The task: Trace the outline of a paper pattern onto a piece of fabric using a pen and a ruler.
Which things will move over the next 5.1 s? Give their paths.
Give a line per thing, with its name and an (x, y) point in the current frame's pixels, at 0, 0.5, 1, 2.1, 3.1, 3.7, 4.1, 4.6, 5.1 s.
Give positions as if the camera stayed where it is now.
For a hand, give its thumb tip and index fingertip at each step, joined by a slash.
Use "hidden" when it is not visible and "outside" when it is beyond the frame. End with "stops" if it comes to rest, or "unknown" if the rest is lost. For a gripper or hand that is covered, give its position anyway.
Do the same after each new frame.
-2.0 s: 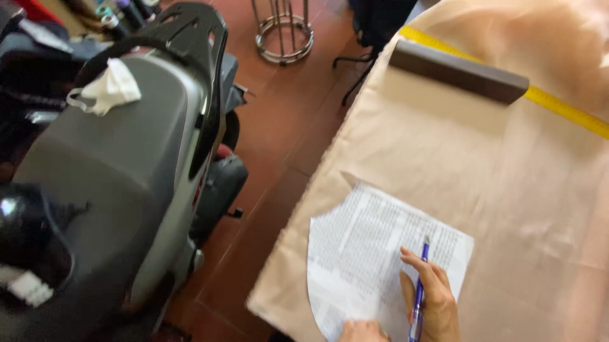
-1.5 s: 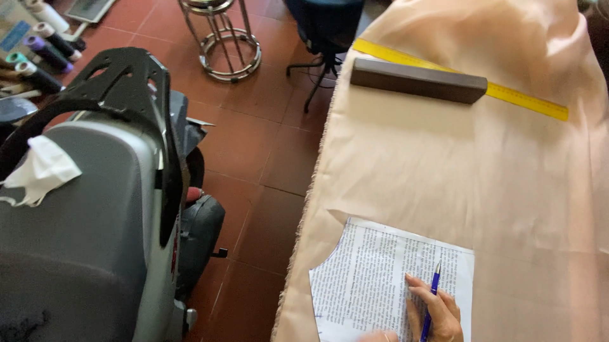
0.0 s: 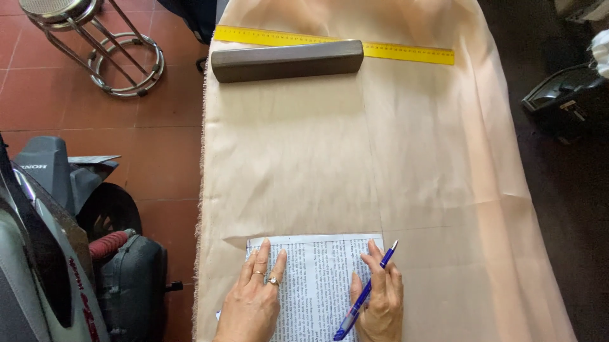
printed paper pattern: (312, 299) (312, 299) (312, 299) (312, 299) (312, 299) (312, 299) (312, 299) (312, 299) (319, 325)
blue pen: (366, 291) (365, 290) (361, 288) (360, 288) (361, 288) (358, 288) (357, 289) (387, 316) outside
left hand: (261, 294)/(281, 252) (266, 294)/(281, 253) (271, 291)/(277, 255) (240, 273)/(231, 227) (251, 279)/(241, 230) (236, 273)/(224, 226) (226, 287)/(246, 272) (235, 303)/(247, 279) (237, 300)/(251, 275)
right hand: (356, 276)/(363, 256) (356, 275)/(361, 259) (355, 273)/(357, 258) (350, 277)/(357, 259) (351, 277)/(357, 260) (348, 275)/(353, 261) (348, 277)/(352, 264) (386, 297)/(381, 278) outside

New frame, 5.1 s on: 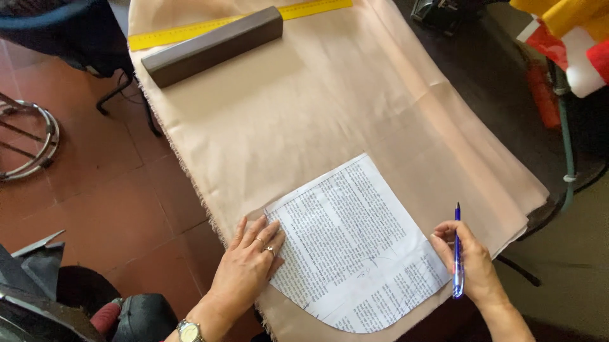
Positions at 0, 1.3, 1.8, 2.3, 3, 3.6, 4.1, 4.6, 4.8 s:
printed paper pattern: (354, 247) (359, 248) (384, 262) (402, 69) (260, 78) (273, 98) (274, 115) (272, 118) (278, 98)
blue pen: (458, 252) (473, 248) (511, 216) (483, 206) (446, 193) (388, 185) (388, 174) (352, 165) (350, 165)
left hand: (283, 257)/(283, 233) (300, 282)/(285, 233) outside/(333, 286) (252, 180)/(262, 156) (208, 113)/(219, 114) (226, 117)/(233, 127) (230, 131)/(228, 134) (230, 133)/(223, 135) (233, 127)/(233, 131)
right hand: (431, 242)/(435, 233) (435, 235)/(431, 240) (482, 213)/(474, 209) unknown

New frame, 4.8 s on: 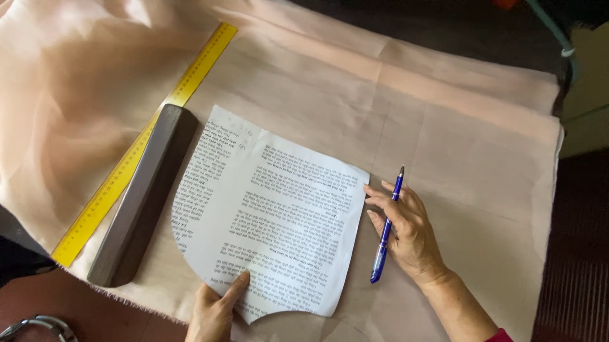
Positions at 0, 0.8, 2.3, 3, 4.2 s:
blue pen: (388, 224) (365, 277) (350, 289) (349, 290) (351, 275)
left hand: (246, 274)/(245, 267) (245, 279)/(249, 270) (246, 280)/(252, 270) (246, 279)/(251, 269) (325, 195)/(322, 189)
right hand: (368, 214)/(369, 204) (339, 272)/(337, 262) (323, 303)/(324, 276) (322, 302)/(325, 276) (325, 301)/(332, 276)

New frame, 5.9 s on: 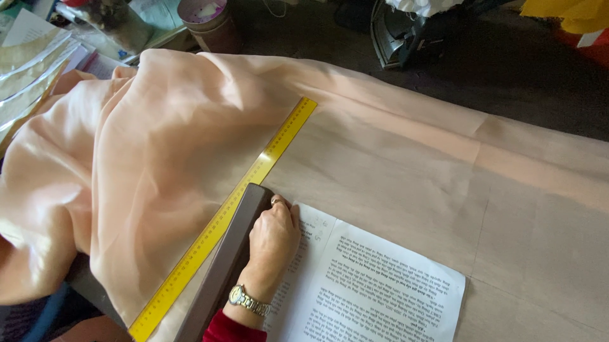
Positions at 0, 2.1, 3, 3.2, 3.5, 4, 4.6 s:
printed paper pattern: (362, 290) (357, 300) (351, 315) (350, 326) (352, 323) (357, 321) (357, 321)
left hand: (297, 209)/(289, 217) (286, 218)/(295, 214) (343, 306)/(312, 226) (346, 325)/(324, 232) (349, 325)/(326, 229) (354, 327)/(328, 231) (371, 331)/(362, 283)

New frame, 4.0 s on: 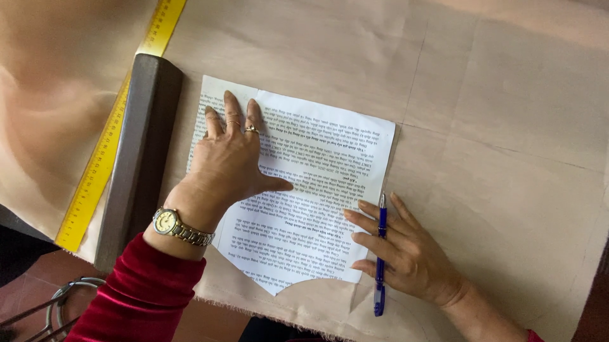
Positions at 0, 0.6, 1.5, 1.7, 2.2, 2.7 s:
left hand: (292, 191)/(250, 99) (305, 189)/(291, 145) (191, 179)/(177, 182) (185, 179)/(174, 183) stops

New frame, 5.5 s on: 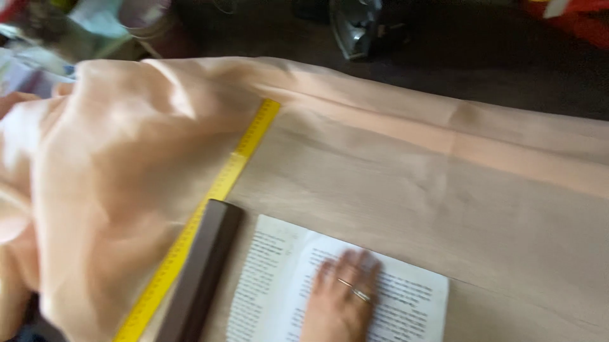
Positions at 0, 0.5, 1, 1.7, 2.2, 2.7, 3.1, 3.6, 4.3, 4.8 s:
printed paper pattern: (333, 294) (345, 292) (334, 317) outside stops
blue pen: hidden hidden hidden outside outside (239, 302) (196, 275) (198, 281) (454, 334) outside
dark brown weight bar: (200, 280) (200, 280) (200, 280) (200, 280) (200, 280) (200, 280) (197, 299) (200, 297) (411, 298) (449, 339)
left hand: (367, 285)/(377, 260) (273, 251)/(265, 225) (274, 259)/(274, 231) outside/(342, 293) outside/(351, 300) outside/(345, 305) outside/(352, 305) outside/(352, 314) outside/(327, 287) outside/(325, 291)

